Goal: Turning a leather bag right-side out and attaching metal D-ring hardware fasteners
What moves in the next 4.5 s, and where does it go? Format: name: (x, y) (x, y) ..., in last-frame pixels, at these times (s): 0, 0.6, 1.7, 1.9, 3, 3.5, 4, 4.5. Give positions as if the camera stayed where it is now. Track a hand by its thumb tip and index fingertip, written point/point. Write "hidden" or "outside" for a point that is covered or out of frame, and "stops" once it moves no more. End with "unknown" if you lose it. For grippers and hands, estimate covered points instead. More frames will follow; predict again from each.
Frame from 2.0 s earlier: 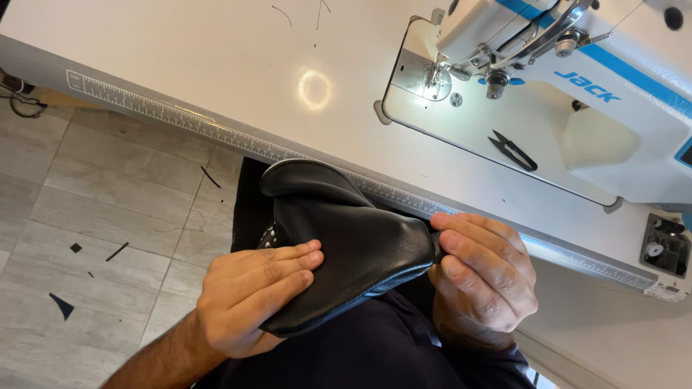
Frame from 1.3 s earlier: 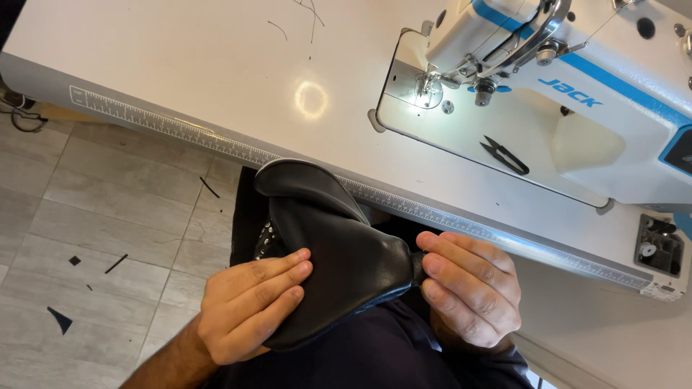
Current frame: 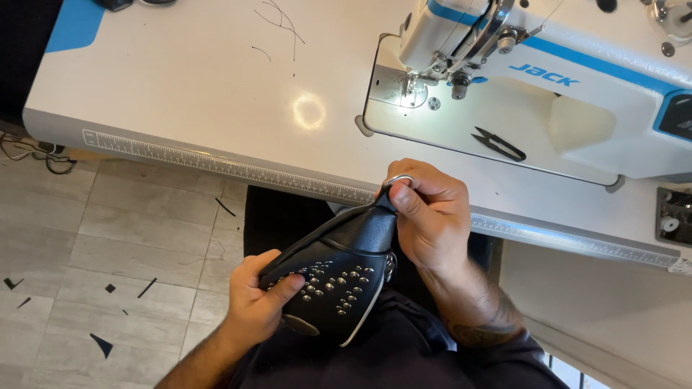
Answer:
black studded leather bag: (330, 276) (305, 262) (279, 233) (296, 257) (304, 261) (284, 247) (329, 258) (351, 241)
left hand: (303, 275)/(290, 289) (267, 261)/(277, 246) (236, 240)/(257, 203) (266, 276)/(279, 238) (220, 217)/(279, 186) (263, 252)/(213, 241) (317, 334)/(291, 289) (298, 294)/(315, 265)
right hand: (397, 187)/(383, 192) (471, 192)/(422, 158) (338, 325)/(316, 283) (382, 290)/(345, 257) (295, 324)/(290, 308) (367, 256)/(389, 203) (395, 208)/(379, 200) (384, 220)/(436, 188)

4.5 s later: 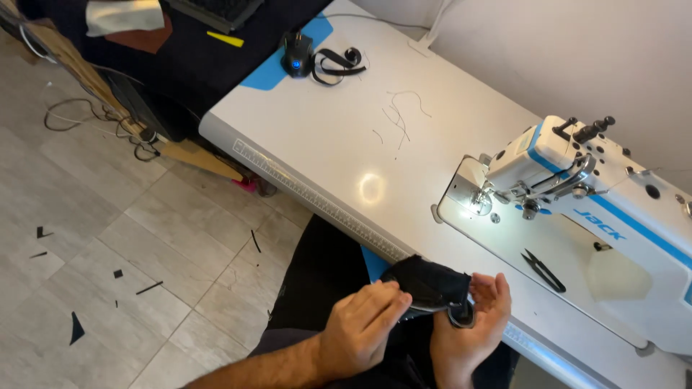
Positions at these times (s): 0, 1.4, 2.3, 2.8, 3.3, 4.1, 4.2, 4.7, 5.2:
black studded leather bag: (427, 294) (412, 309) (410, 306) (409, 318) (408, 308) (410, 297) (409, 298) (399, 304) (399, 307)
left hand: (385, 316)/(407, 297) (385, 298)/(412, 281) (397, 321)/(395, 323) (377, 349)/(379, 353) (379, 343)/(381, 348) (404, 299)/(401, 306) (402, 298)/(402, 304) (401, 310)/(394, 281) (400, 302)/(398, 282)
right hand: (447, 291)/(503, 279) (415, 328)/(417, 313) (409, 314)/(418, 314) (417, 347)/(415, 354) (422, 346)/(422, 345) (412, 299)/(420, 304) (416, 296)/(426, 306) (402, 311)/(403, 293) (402, 314)/(401, 290)

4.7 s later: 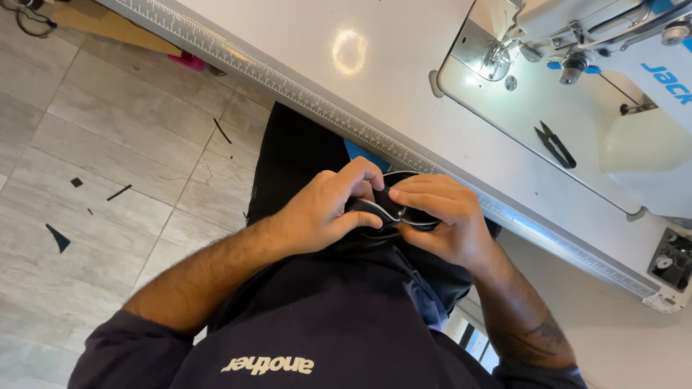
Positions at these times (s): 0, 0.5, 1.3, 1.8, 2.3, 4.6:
black studded leather bag: (384, 214) (383, 217) (364, 239) (362, 236) (355, 253) (323, 248)
left hand: (386, 222)/(376, 187) (385, 212)/(382, 188) (399, 213)/(394, 206) (388, 207)/(385, 204) (395, 223)/(390, 217) (398, 257)/(390, 259)
right hand: (387, 220)/(388, 200) (387, 226)/(385, 196) (402, 266)/(410, 249) (395, 232)/(395, 213) (394, 258)/(388, 253) unknown

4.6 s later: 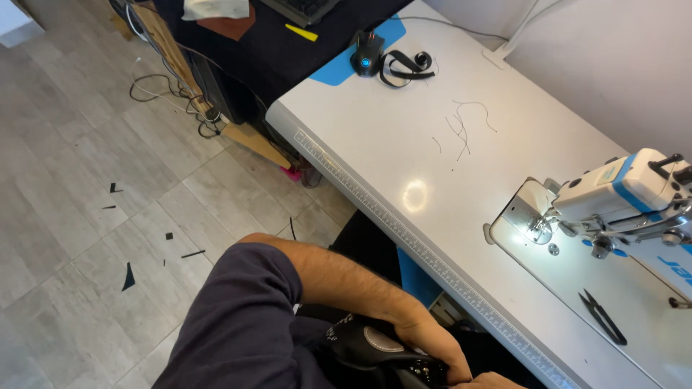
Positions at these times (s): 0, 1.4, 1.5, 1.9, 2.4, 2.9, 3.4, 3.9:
black studded leather bag: (378, 351) (371, 346) (373, 363) (391, 368) (411, 322) (391, 329) (371, 339) (378, 324)
left hand: (449, 385)/(441, 383) (449, 333)/(459, 331) (447, 343)/(457, 339) (450, 355)/(459, 353) (467, 338)/(474, 301) (474, 351)/(470, 316) (450, 375)/(456, 330) (430, 353)/(446, 345)

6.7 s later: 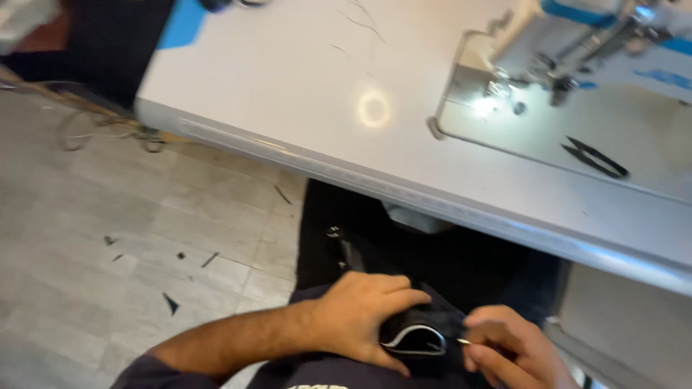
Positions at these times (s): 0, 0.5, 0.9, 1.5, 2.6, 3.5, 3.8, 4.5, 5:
black studded leather bag: (405, 319) (402, 290) (392, 291) (395, 295) (392, 274) (325, 338) (357, 298) (391, 226) (417, 240)
left hand: (407, 378)/(427, 299) (425, 381)/(436, 323) (428, 377)/(407, 329) (435, 359)/(415, 314) (385, 259)/(386, 262) (357, 367)/(358, 342) (348, 303)/(379, 276) (390, 239)/(380, 182) (419, 282)/(397, 218)
right hand: (473, 348)/(464, 329) (469, 366)/(464, 355) (485, 369)/(482, 371) (500, 347)/(502, 355) (453, 204)/(458, 193) (427, 347)/(424, 343) (449, 281)/(448, 275) (389, 285)/(403, 238) (435, 236)/(434, 224)

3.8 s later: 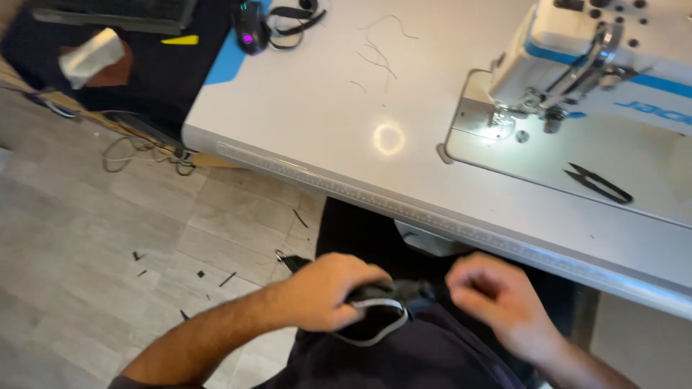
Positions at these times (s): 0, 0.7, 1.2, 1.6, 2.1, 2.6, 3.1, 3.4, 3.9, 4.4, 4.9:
black studded leather bag: (368, 305) (399, 235) (423, 249) (420, 254) (418, 297) (397, 221) (386, 206) (396, 206) (398, 200) (419, 234) (421, 222)
left hand: (359, 309)/(388, 284) (398, 247)/(388, 194) (426, 288)/(404, 229) (417, 254)/(398, 254) (363, 339)/(375, 259) (362, 215)/(373, 196) (356, 228)/(367, 203) (347, 232)/(363, 196) (373, 158)/(382, 178) (403, 184)/(398, 208) (389, 174)/(375, 202)
right hand: (455, 290)/(454, 285) (397, 290)/(410, 247) (440, 246)/(439, 236) (438, 256)/(431, 241) (438, 379)/(437, 373) (377, 358)/(386, 307) (398, 270)/(410, 212) (391, 236)/(418, 212) (400, 232)/(406, 210) (426, 303)/(414, 243) (443, 292)/(430, 218)

